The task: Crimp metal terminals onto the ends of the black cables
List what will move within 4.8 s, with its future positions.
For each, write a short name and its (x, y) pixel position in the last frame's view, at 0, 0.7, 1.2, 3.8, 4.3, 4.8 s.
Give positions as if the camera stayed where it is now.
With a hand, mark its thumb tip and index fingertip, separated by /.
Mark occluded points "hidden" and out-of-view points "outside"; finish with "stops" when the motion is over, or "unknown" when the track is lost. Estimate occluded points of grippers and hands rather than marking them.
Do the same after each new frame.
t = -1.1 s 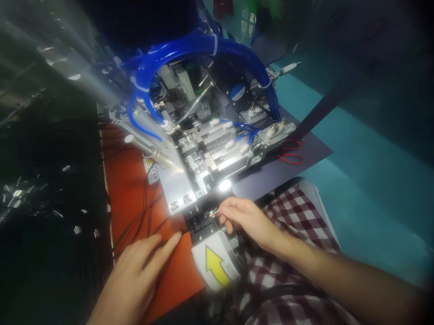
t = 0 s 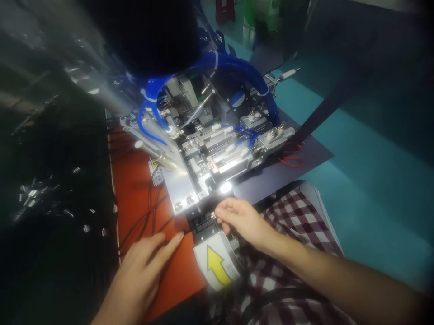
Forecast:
black cable: (187, 232) (188, 231) (188, 231) hidden (181, 199) (172, 216)
right hand: (214, 209)/(220, 220) (218, 219)/(223, 221) (215, 212)/(220, 219) (262, 283)/(274, 287) outside/(221, 323) outside

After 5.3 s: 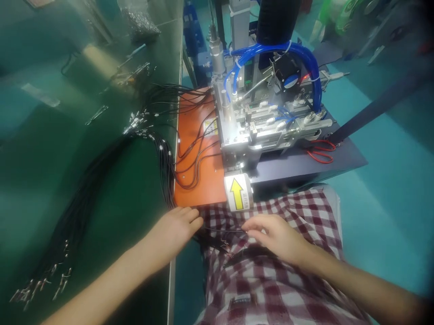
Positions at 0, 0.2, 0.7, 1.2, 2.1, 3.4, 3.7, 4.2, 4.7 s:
black cable: (220, 229) (217, 229) (211, 221) (250, 234) (238, 186) (231, 170) stops
left hand: (187, 224)/(196, 232) (184, 225)/(187, 233) (179, 219)/(188, 226) (248, 233)/(254, 243) (242, 189)/(241, 194) (232, 166)/(233, 172) (234, 167)/(234, 174) stops
right hand: (250, 230)/(242, 232) (245, 230)/(236, 232) (241, 230)/(228, 227) (259, 238)/(250, 238) (251, 185)/(247, 182) (244, 181)/(234, 170) (245, 173)/(237, 164) (245, 173)/(237, 164) (243, 180)/(237, 160)

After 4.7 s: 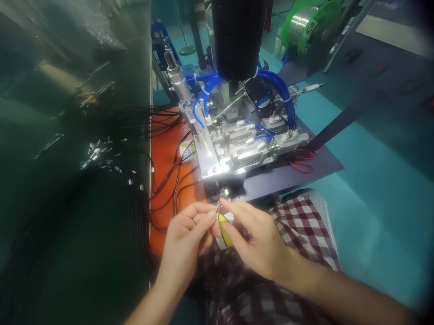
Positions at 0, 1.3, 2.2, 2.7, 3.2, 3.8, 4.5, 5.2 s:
black cable: (216, 214) (220, 217) (219, 216) (219, 215) (222, 220) (232, 245) (213, 201) (214, 196)
left hand: (215, 211)/(218, 217) (223, 222)/(222, 223) (223, 220)/(219, 224) (222, 219)/(220, 221) (225, 223)/(223, 226) (235, 247)/(232, 255) (215, 198)/(212, 205) (214, 196)/(214, 202)
right hand: (229, 223)/(219, 201) (229, 218)/(231, 228) (232, 218)/(227, 219) (231, 212)/(230, 222) (232, 219)/(231, 222) (239, 241)/(240, 250) (219, 204)/(220, 205) (218, 196)/(218, 199)

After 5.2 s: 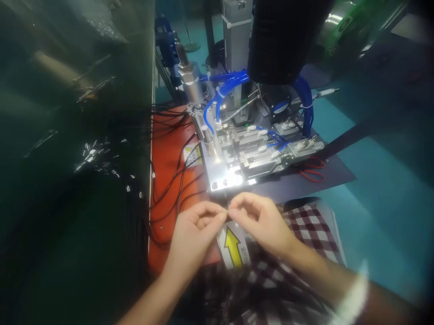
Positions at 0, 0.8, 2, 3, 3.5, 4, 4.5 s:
black cable: (225, 212) (224, 213) (232, 215) (229, 205) stops
left hand: (226, 213)/(224, 218) (226, 214)/(221, 219) (233, 213)/(229, 220) (220, 212)/(229, 208) stops
right hand: (230, 212)/(230, 215) (229, 212)/(230, 215) (237, 205)/(239, 216) (238, 199)/(242, 210) (239, 199)/(244, 209) (238, 198)/(244, 209) (241, 203)/(242, 208)

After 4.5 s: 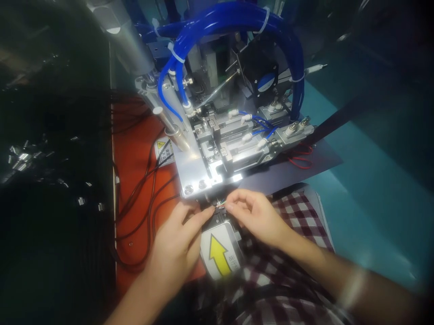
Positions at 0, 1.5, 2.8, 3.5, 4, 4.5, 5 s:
right hand: (225, 205)/(227, 211) (225, 204)/(227, 205) (224, 202)/(224, 206) (223, 199)/(225, 208) (217, 202)/(221, 209) (220, 200)/(224, 206) (227, 197)/(232, 208)

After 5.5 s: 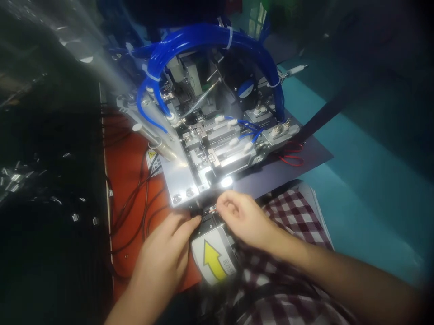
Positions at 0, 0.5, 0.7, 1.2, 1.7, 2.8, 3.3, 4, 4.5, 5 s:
black cable: (202, 216) (196, 216) (187, 226) (184, 227) (183, 230) (184, 226) (184, 231) (183, 229) (183, 230) (174, 238)
left hand: (184, 230)/(200, 221) (182, 230)/(194, 222) (175, 245)/(183, 233) (158, 244)/(180, 229) (146, 249)/(177, 234) (149, 247)/(178, 232) (148, 247)/(179, 232) (149, 247)/(178, 232) (149, 246)/(178, 233) (149, 251)/(169, 244)
right hand: (218, 208)/(219, 214) (215, 207)/(219, 215) (215, 206)/(220, 215) (214, 213)/(216, 214) (213, 209)/(220, 216) (229, 222)/(213, 215) (214, 204)/(226, 220) (210, 215)/(216, 215) (231, 215)/(234, 213) (257, 248)/(260, 252)

